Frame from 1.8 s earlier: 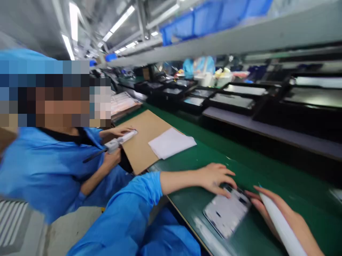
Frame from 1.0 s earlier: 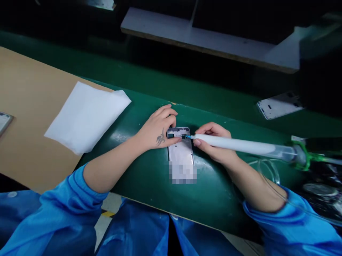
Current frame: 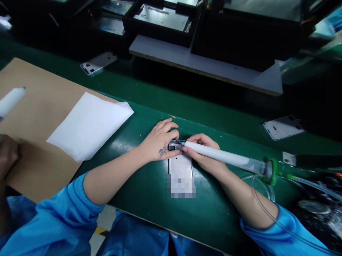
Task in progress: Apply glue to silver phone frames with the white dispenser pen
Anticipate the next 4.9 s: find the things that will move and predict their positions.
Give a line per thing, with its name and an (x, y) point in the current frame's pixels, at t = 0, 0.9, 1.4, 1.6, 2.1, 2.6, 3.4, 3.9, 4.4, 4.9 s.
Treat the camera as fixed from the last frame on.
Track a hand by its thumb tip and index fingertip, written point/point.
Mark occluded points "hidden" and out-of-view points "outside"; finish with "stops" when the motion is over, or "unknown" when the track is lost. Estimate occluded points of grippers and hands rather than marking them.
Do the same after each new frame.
white glue dispenser pen: (227, 158) (228, 158) (231, 158) (231, 159) (237, 159) (240, 160) (239, 160) (239, 158) (234, 158) (234, 158)

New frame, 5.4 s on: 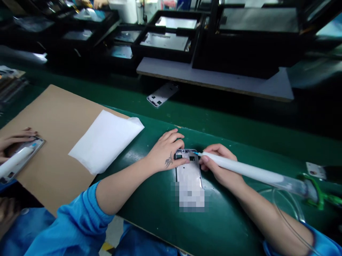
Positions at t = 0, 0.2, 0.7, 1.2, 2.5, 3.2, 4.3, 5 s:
white glue dispenser pen: (256, 174) (239, 187) (248, 149) (219, 176) (238, 193) (241, 163) (234, 163) (239, 163)
silver phone frame: (189, 178) (182, 174) (226, 134) (290, 138) stops
silver phone frame: (162, 94) (162, 94) (162, 94) (177, 98) (198, 180) (191, 182) stops
left hand: (189, 163)/(182, 151) (190, 160)/(185, 141) (184, 157)/(181, 146) (180, 112)/(164, 90) (181, 158)/(175, 139) (185, 160)/(180, 149) stops
right hand: (198, 156)/(202, 152) (192, 166)/(193, 143) (235, 130)/(246, 117) (215, 155)/(209, 145) (210, 164)/(205, 148) (191, 153)/(194, 151) stops

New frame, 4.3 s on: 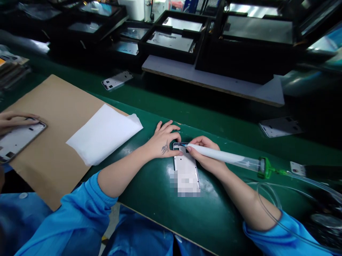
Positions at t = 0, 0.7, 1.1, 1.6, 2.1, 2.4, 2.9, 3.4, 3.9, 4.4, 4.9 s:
white glue dispenser pen: (227, 157) (231, 157) (237, 158) (241, 157) (241, 158) (242, 157) (241, 157) (238, 158) (233, 157) (234, 157) (231, 173)
left hand: (182, 155)/(178, 145) (184, 155)/(178, 144) (185, 156)/(180, 144) (187, 156)/(181, 144) (187, 156)/(181, 144) (186, 156)/(181, 144) (186, 155)/(181, 144) (186, 155)/(181, 144) (185, 155)/(181, 144) (185, 155)/(179, 143) (181, 136)/(176, 120)
right hand: (185, 147)/(190, 146) (187, 148)/(192, 147) (188, 148)/(195, 147) (189, 148)/(197, 147) (191, 147)/(199, 148) (191, 147)/(199, 147) (191, 145)/(198, 146) (189, 145)/(197, 145) (188, 146)/(195, 144) (188, 146)/(195, 145) (197, 151)/(196, 137)

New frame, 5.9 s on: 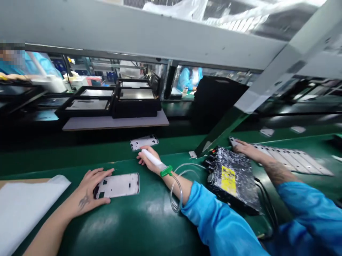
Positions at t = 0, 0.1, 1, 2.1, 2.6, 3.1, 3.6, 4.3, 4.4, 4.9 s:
white glue dispenser pen: (155, 161) (156, 161) (151, 176) (153, 181) (153, 181) (154, 179) stops
silver phone frame: (118, 186) (122, 186) (117, 214) (121, 212) stops
left hand: (108, 193)/(112, 169) (108, 192)/(110, 165) (128, 203)/(124, 186) (128, 200)/(123, 189) (128, 202)/(122, 190) unknown
right hand: (140, 152)/(140, 148) (137, 155)/(138, 150) (124, 189)/(131, 183) (125, 193)/(130, 185) stops

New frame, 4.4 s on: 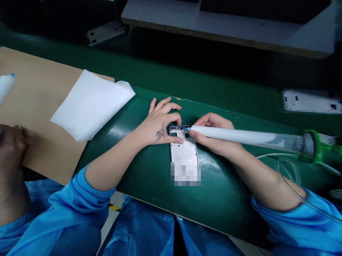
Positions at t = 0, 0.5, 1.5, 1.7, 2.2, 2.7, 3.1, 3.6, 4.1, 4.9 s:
white glue dispenser pen: (251, 138) (250, 138) (244, 154) (247, 138) (234, 136) (231, 129) (259, 129) (263, 135) (252, 135) (247, 137)
silver phone frame: (184, 156) (184, 156) (184, 148) (198, 125) (305, 73) stops
silver phone frame: (106, 33) (106, 33) (106, 33) (106, 33) (106, 33) outside (203, 154) (194, 160) (183, 150) (184, 149)
left hand: (186, 146)/(178, 128) (186, 146)/(179, 129) (177, 120)/(172, 108) (168, 114)/(168, 105) (144, 73)/(140, 64) (133, 28)/(129, 16) (150, 127)/(160, 107) (182, 132)/(174, 112) (181, 144)/(176, 125) (182, 145)/(175, 125)
right hand: (187, 134)/(198, 129) (186, 133)/(194, 128) (195, 134)/(195, 117) (211, 114)/(215, 99) (198, 119)/(194, 113) (206, 108)/(201, 103) (236, 100)/(224, 97) (211, 122)/(199, 118) (189, 128)/(196, 126) (186, 128)/(193, 125)

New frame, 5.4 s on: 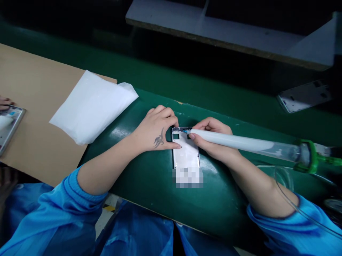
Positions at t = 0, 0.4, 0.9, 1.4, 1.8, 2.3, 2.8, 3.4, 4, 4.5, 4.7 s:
white glue dispenser pen: (250, 144) (241, 144) (240, 142) (248, 143) (251, 144) (251, 144) (252, 144) (247, 144) (250, 144) (254, 144) (254, 144)

